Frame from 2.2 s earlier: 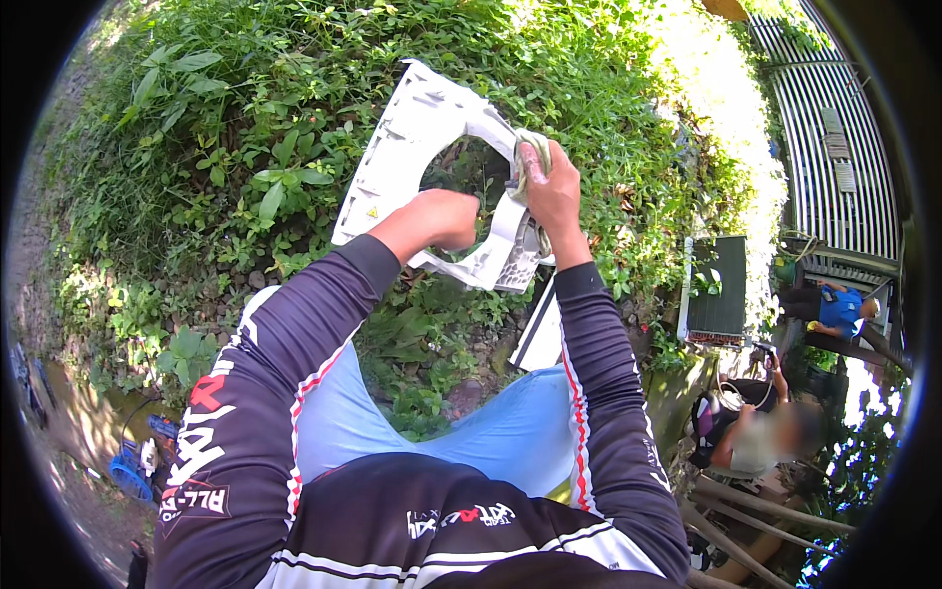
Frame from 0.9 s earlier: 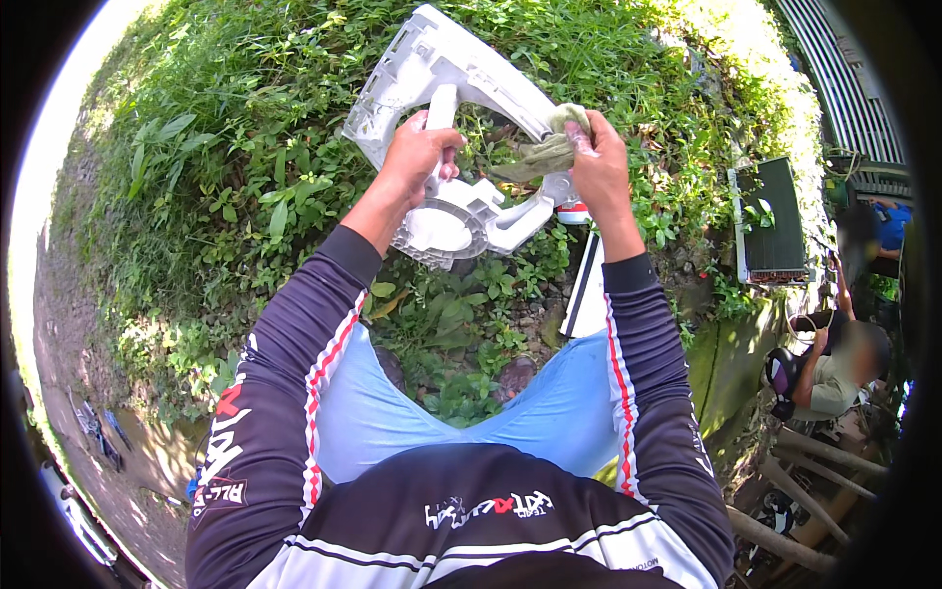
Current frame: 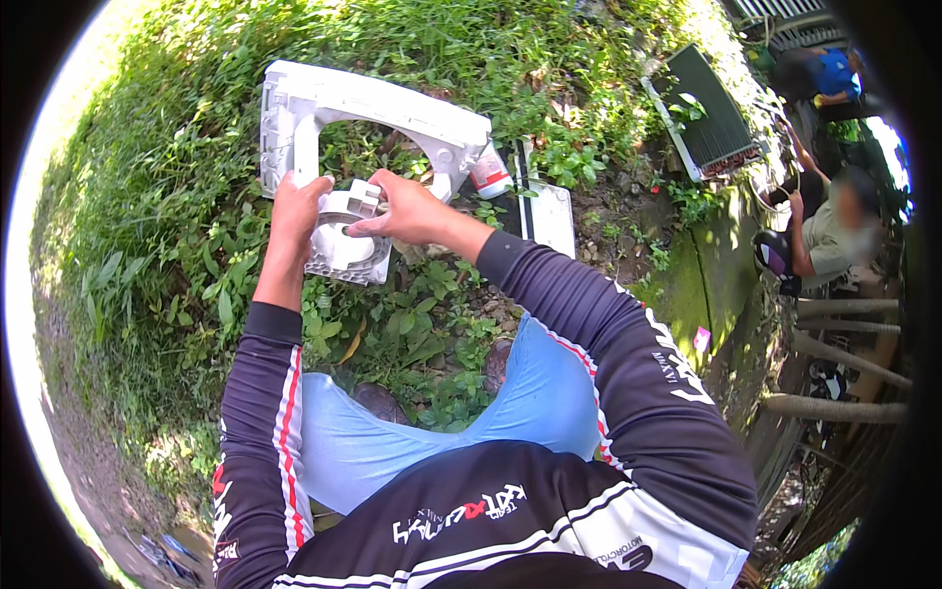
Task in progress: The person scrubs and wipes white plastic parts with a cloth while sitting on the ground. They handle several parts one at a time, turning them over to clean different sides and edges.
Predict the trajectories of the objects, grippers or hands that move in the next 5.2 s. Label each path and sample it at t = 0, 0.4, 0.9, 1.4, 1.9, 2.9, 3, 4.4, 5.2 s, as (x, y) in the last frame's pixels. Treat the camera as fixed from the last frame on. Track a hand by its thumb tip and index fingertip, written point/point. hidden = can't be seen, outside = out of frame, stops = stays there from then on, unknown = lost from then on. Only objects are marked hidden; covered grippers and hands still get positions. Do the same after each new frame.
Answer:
white plastic frame with round opening: (368, 159) (412, 127) (660, 238) (654, 271) (662, 280) stops
olive green cloth: (447, 187) (483, 189) (664, 270) (650, 309) (565, 294) (565, 150) (549, 116) (493, 117) (375, 134)
white tray with black foam strip: (546, 215) (546, 215) (546, 215) (546, 215) (560, 228) (464, 151) (445, 133) (431, 196) (356, 127)
left hand: (330, 177)/(325, 177) (287, 142)/(279, 122) (279, 154)/(276, 139) (294, 164)/(295, 151) (320, 165)/(322, 153) (408, 211)/(400, 190) (403, 204)/(393, 181) (424, 235)/(411, 183) (356, 184)/(354, 138)
right hand: (357, 232)/(373, 193) (438, 141)/(463, 109) (702, 241)/(695, 241) (683, 287)/(686, 298) (553, 274)/(574, 273) (539, 125)/(536, 96) (530, 96)/(527, 69) (483, 69)/(493, 64) (393, 161)/(384, 121)

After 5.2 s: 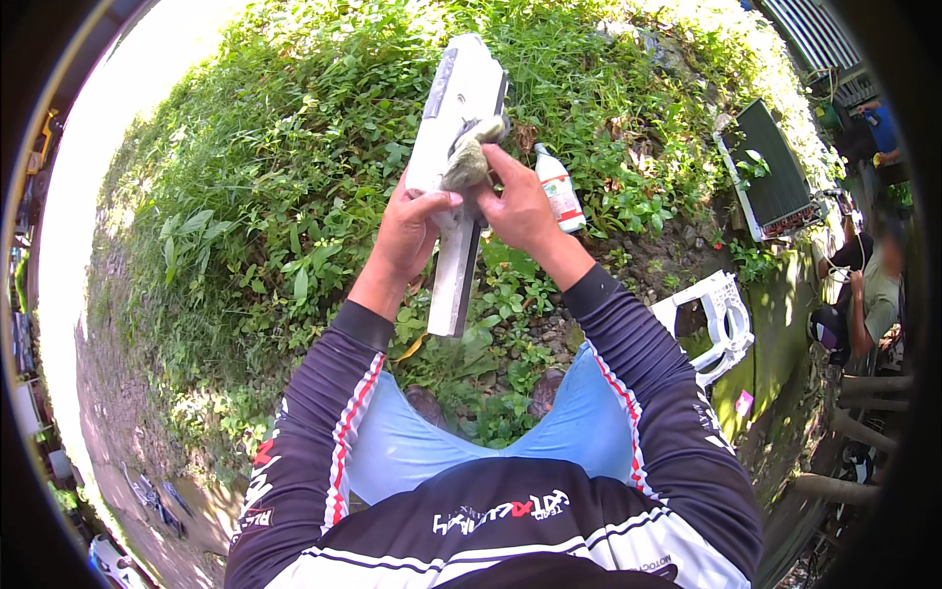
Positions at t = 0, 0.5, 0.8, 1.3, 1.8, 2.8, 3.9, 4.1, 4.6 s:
olive green cloth: (471, 156) (466, 144) (464, 170) (442, 193) (487, 141) (484, 135) (510, 125) (459, 152) (453, 149)
white tray with black foam strip: (455, 147) (489, 134) (454, 137) (452, 136) (387, 146) (385, 174) (360, 135) (369, 133) (458, 134)
left hand: (452, 195)/(454, 156) (428, 160)/(472, 150) (417, 162)/(453, 148) (421, 163)/(449, 154) (402, 158)/(404, 151) (410, 172)/(409, 167) (417, 175)/(424, 166) (434, 178)/(439, 167) (479, 214)/(473, 182)
right hand: (484, 182)/(480, 147) (463, 181)/(472, 150) (464, 202)/(478, 172) (459, 214)/(452, 178) (492, 165)/(496, 138) (498, 155)/(503, 128) (530, 147)/(511, 119) (490, 163)/(472, 140) (451, 171)/(446, 137)

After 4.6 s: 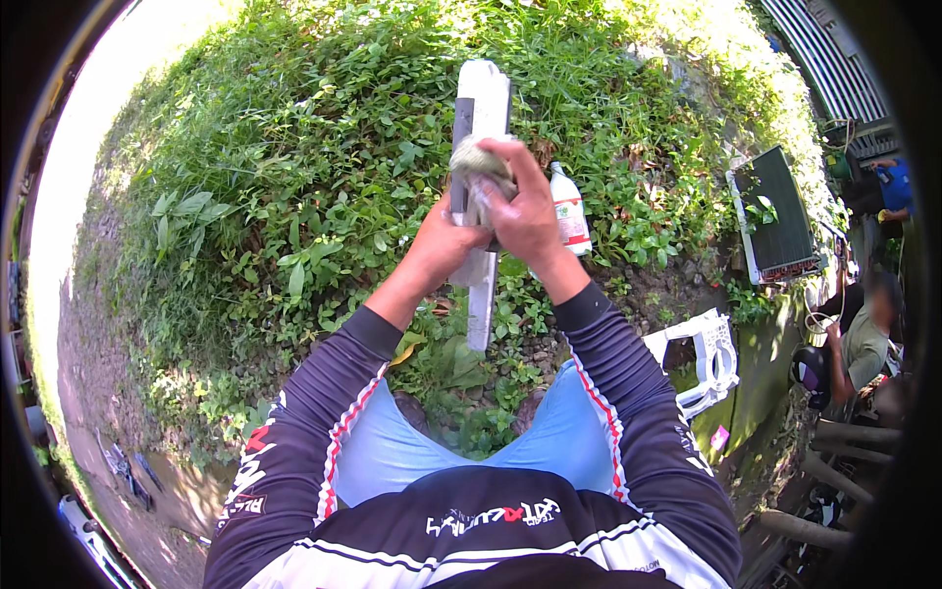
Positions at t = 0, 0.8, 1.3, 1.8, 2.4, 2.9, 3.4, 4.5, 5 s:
olive green cloth: (478, 166) (547, 135) (585, 125) (563, 133) (483, 157) (523, 125) (462, 162) hidden (531, 161)
white tray with black foam strip: (480, 144) (512, 222) (521, 217) (504, 214) (447, 156) (487, 193) (432, 142) (437, 155) (475, 176)
left hand: (492, 235)/(490, 198) (502, 283)/(505, 218) (504, 283)/(506, 215) (501, 251)/(502, 186) (454, 197)/(442, 156) (481, 219)/(474, 181) (405, 164)/(407, 151) (381, 146)/(405, 130) (403, 174)/(429, 159)
right hand: (473, 189)/(474, 153) (546, 139)/(560, 128) (587, 126)/(591, 117) (541, 126)/(559, 123) (484, 173)/(492, 138) (499, 146)/(522, 122) (455, 182)/(465, 153) (477, 191)/(457, 155) (520, 156)/(530, 129)

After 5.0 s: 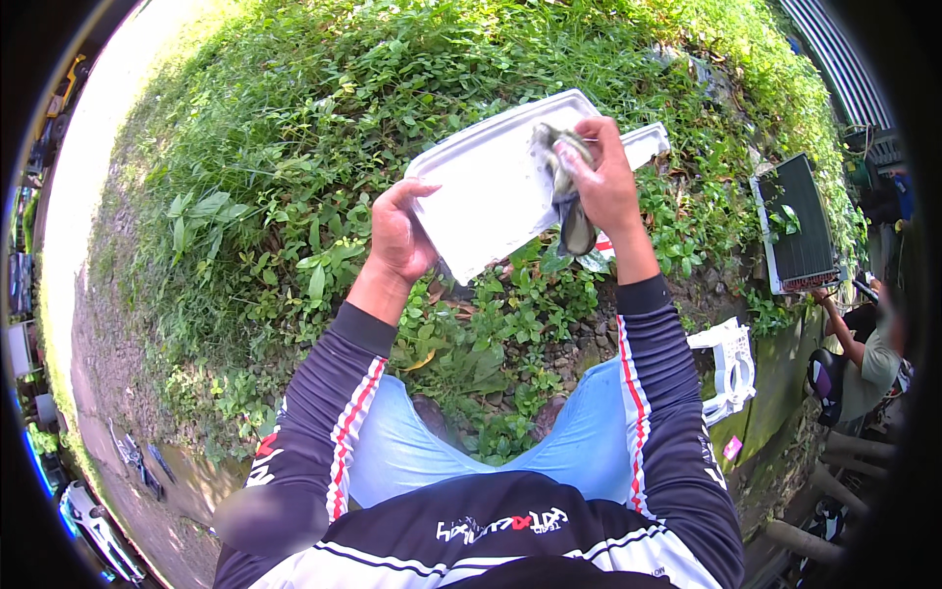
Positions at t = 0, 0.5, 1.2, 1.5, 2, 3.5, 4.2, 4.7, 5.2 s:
olive green cloth: (561, 169) (535, 156) (462, 216) (458, 222) (461, 208) (580, 152) (583, 146) (592, 148) (628, 143)
white tray with black foam strip: (503, 184) (508, 183) (471, 140) (450, 125) (442, 120) (527, 190) (515, 267) (513, 274) (514, 281)
left hand: (429, 181)/(455, 165) (452, 167)/(478, 152) (377, 146)/(408, 131) (372, 157)/(383, 144) (372, 165)/(375, 152) (470, 212)/(463, 176) (503, 240)/(498, 206) (501, 251)/(501, 207) (506, 261)/(507, 216)
right hand: (549, 164)/(560, 136) (524, 178)/(526, 147) (501, 213)/(477, 195) (483, 219)/(464, 196) (485, 223)/(461, 206) (574, 154)/(590, 145) (578, 143)/(589, 133) (600, 141)/(613, 128) (615, 142)/(629, 130)

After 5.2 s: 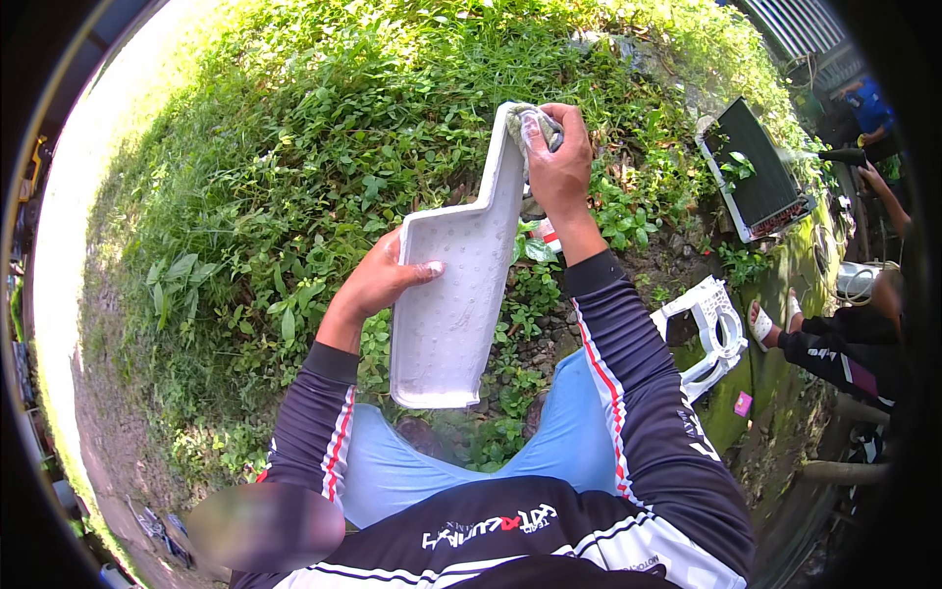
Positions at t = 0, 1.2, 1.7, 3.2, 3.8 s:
olive green cloth: (536, 130) (488, 157) (455, 170) (445, 176) (424, 198)
white tray with black foam strip: (455, 284) (435, 253) (426, 259) (420, 202) (415, 223)
left hand: (442, 267)/(439, 227) (411, 245)/(409, 212) (416, 250)/(416, 209) (395, 237)/(403, 201) (405, 247)/(407, 207)
right hand: (522, 132)/(534, 117) (481, 149)/(490, 133) (451, 185)/(457, 161) (455, 183)/(444, 160) (443, 201)/(435, 176)

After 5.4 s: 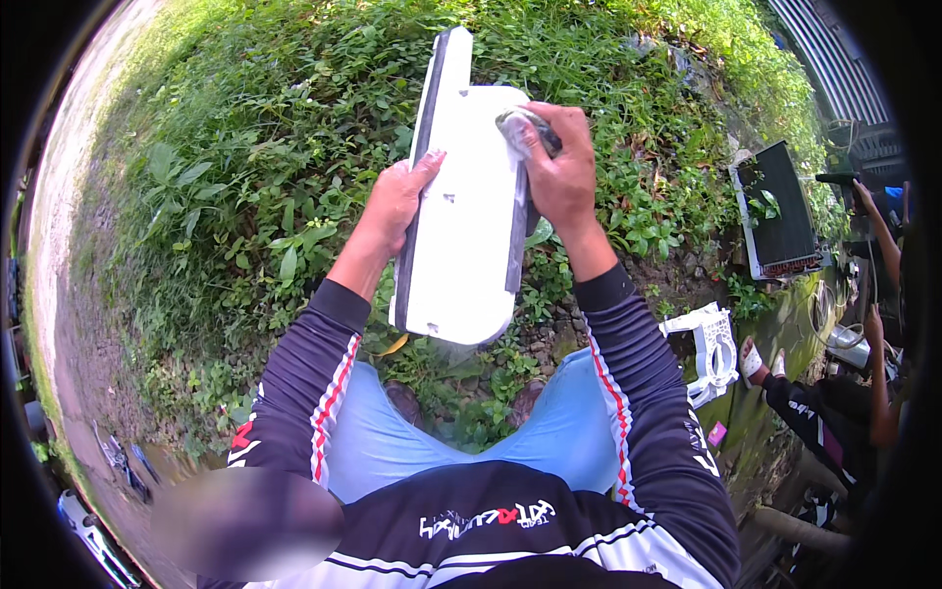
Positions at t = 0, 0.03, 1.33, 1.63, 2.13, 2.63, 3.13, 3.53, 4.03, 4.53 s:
olive green cloth: (525, 130) (543, 121) (460, 176) (482, 165) (448, 176) (496, 155) (446, 190) (476, 174) (508, 148) (459, 174)
white tray with black foam strip: (464, 206) (474, 212) (442, 161) (427, 156) (405, 129) (391, 130) (361, 126) (357, 121) (353, 109) (382, 115)
left hand: (437, 154)/(449, 167) (449, 161)/(457, 175) (415, 132)/(412, 123) (408, 132)/(401, 122) (399, 132)/(385, 121) (378, 123)/(366, 113) (330, 118)/(333, 106) (306, 123)/(318, 114) (368, 116)/(383, 105) (398, 130)/(420, 121)
right hand: (526, 124)/(528, 107) (537, 116)/(541, 103) (454, 184)/(459, 165) (468, 169)/(473, 157) (445, 195)/(441, 168) (493, 136)/(485, 121) (444, 194)/(448, 175) (471, 155)/(495, 134) (505, 126)/(526, 108) (454, 175)/(459, 154)

